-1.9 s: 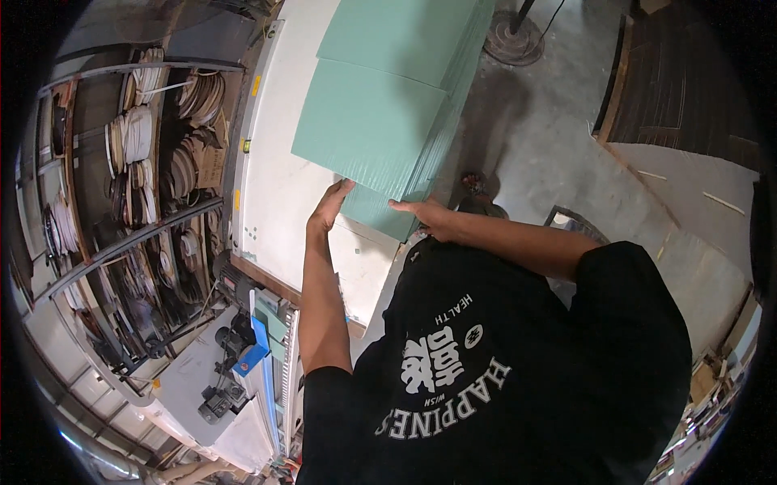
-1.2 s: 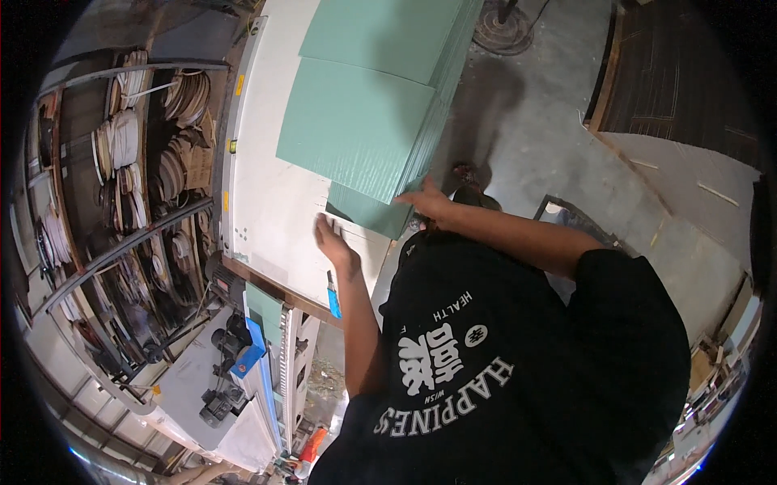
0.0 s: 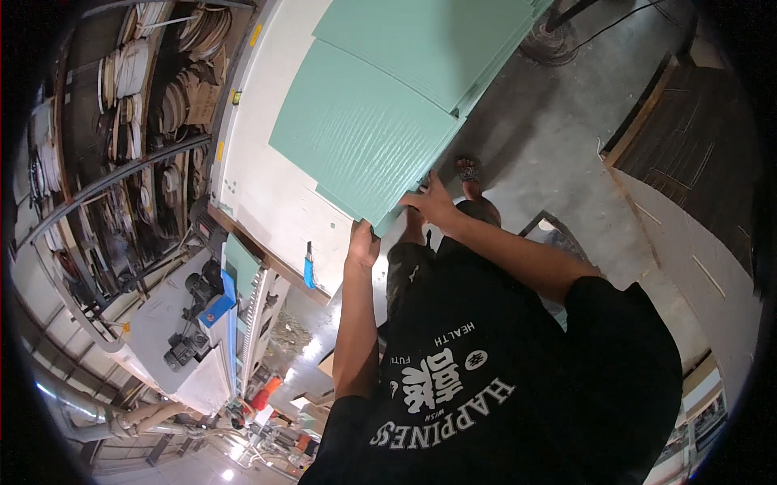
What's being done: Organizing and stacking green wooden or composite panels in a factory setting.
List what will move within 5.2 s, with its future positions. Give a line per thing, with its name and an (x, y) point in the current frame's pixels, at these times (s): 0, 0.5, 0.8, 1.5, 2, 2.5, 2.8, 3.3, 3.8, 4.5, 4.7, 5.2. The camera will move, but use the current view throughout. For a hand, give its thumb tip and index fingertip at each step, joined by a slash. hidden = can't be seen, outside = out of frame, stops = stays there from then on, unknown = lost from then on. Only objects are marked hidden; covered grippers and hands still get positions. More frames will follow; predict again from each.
left hand: (372, 209)/(374, 198) (372, 205)/(373, 195) (385, 196)/(379, 191) (310, 253)/(307, 252) (305, 265)/(317, 265) (304, 268)/(316, 269) (306, 266)/(315, 267) (317, 266)/(306, 270) (317, 282)/(306, 282) (315, 270)/(310, 268) (309, 270)/(306, 269) (257, 280)/(255, 291)
right hand: (395, 197)/(413, 168) (395, 195)/(415, 168) (409, 189)/(423, 166) (435, 153)/(452, 140) (443, 143)/(467, 130) (453, 145)/(468, 131) (444, 147)/(457, 131) (439, 229)/(447, 208) (267, 430)/(251, 442) (247, 439)/(262, 443) (288, 402)/(282, 395) (312, 349)/(298, 337)

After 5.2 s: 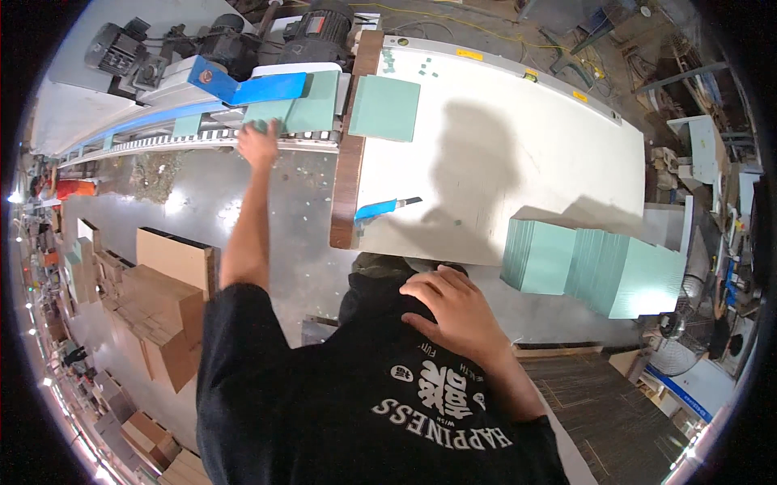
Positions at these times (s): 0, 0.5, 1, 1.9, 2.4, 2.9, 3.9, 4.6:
bunch of small green panels: (385, 108) (385, 108) (390, 108) (385, 113) (394, 112) (392, 111) (420, 159) (419, 155)
left hand: (276, 121)/(252, 123) (325, 121)/(282, 113) (370, 125)/(339, 115) (329, 126)/(288, 126) (388, 135)/(353, 124) (392, 131)/(359, 128) (404, 179)/(385, 135) (374, 162)/(373, 160)
right hand: (409, 317)/(410, 290) (415, 283)/(424, 256) (403, 271)/(414, 242) (417, 119)/(450, 117) (410, 113)/(435, 120) (409, 117)/(422, 120) (428, 178)/(448, 146) (434, 174)/(445, 144)

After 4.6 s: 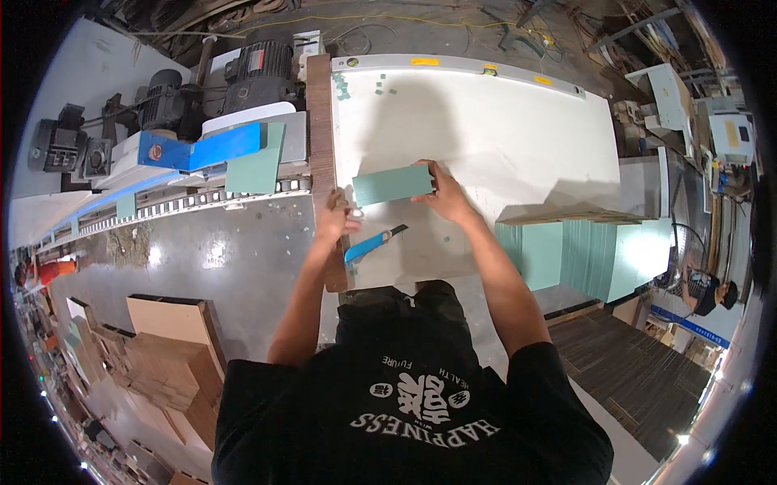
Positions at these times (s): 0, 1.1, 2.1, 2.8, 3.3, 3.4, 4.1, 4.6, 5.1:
bunch of small green panels: (392, 184) (513, 262) (554, 270) (544, 260) (550, 262) (560, 264) (554, 262) stops
left hand: (348, 199)/(346, 195) (464, 257)/(460, 230) (523, 212)/(505, 179) (527, 219)/(498, 198) (533, 234)/(508, 198) (530, 226)/(528, 203) (467, 242)/(461, 233) (419, 216)/(420, 213) (313, 212)/(292, 214)
right hand: (412, 200)/(416, 166) (508, 300)/(512, 292) (514, 284)/(493, 280) (510, 272)/(491, 278) (512, 277)/(494, 275) (511, 278)/(495, 277) (517, 272)/(502, 273) (509, 293)/(505, 287) (491, 318)/(490, 311)

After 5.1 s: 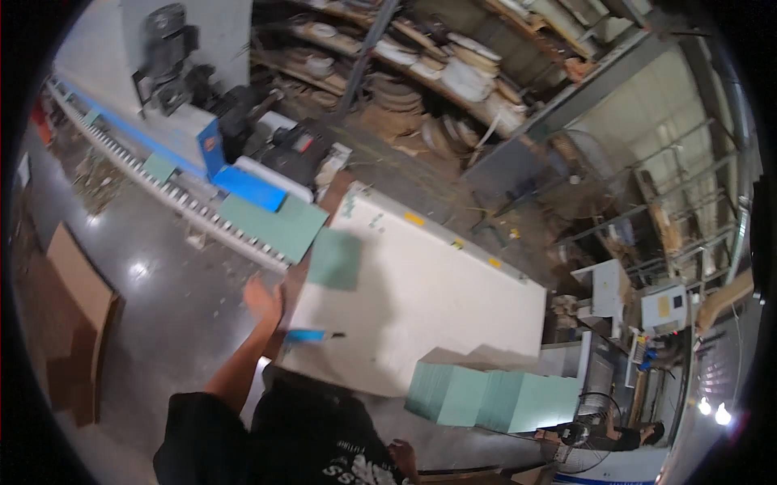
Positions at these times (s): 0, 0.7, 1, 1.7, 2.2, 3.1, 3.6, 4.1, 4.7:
left hand: (279, 287)/(262, 278) (282, 299)/(276, 300) (287, 297)/(280, 301) unknown
right hand: (386, 449)/(387, 443) (372, 414)/(376, 414) (393, 394)/(397, 391) (439, 367)/(454, 360) stops

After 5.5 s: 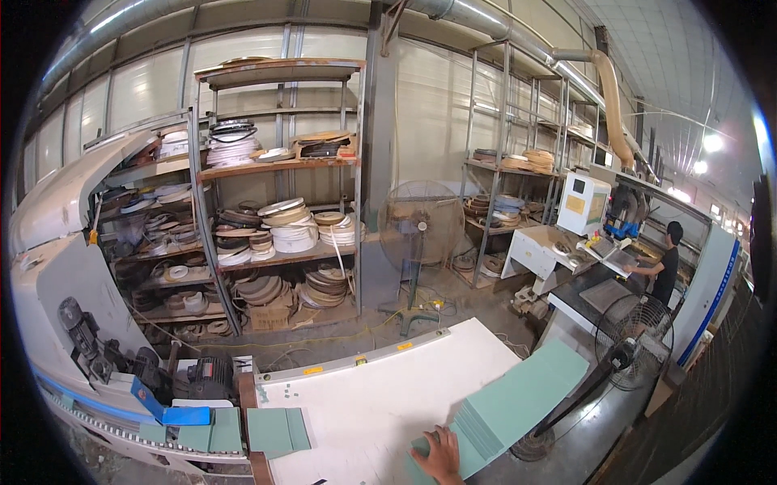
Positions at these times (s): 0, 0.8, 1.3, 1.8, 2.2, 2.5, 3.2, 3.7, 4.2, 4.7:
right hand: (411, 451)/(425, 435) (412, 451)/(425, 434) (413, 453)/(425, 438) (420, 449)/(432, 432) (420, 449)/(432, 433) (422, 449)/(432, 431) (423, 448)/(435, 431) (423, 449)/(434, 432) (428, 447)/(438, 430) (402, 445)/(411, 429)

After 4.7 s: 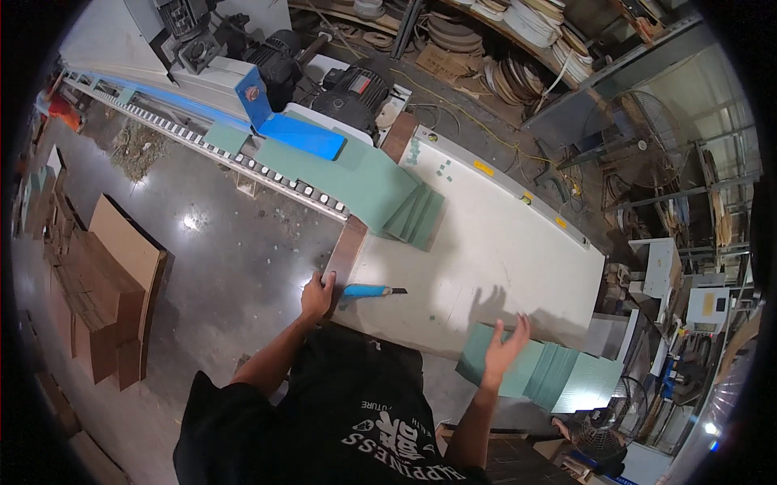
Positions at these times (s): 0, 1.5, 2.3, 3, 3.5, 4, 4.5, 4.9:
bunch of small green panels: (413, 215) (441, 218) (424, 209) (411, 207) (415, 206) stops
small green square panels: hidden (302, 160) (302, 160) (302, 160) (323, 176) (356, 175) (369, 178) (367, 179)
left hand: (333, 275)/(322, 280) (366, 212)/(361, 185) (363, 198)/(343, 183) (354, 192)/(339, 180) (280, 163)/(254, 157) (301, 171)/(298, 180) (348, 191)/(332, 194) (343, 193)/(345, 195)
right hand: (499, 322)/(517, 315) (458, 226)/(451, 231) (432, 216)/(445, 216) (440, 212)/(436, 219) (433, 215)/(434, 218) stops

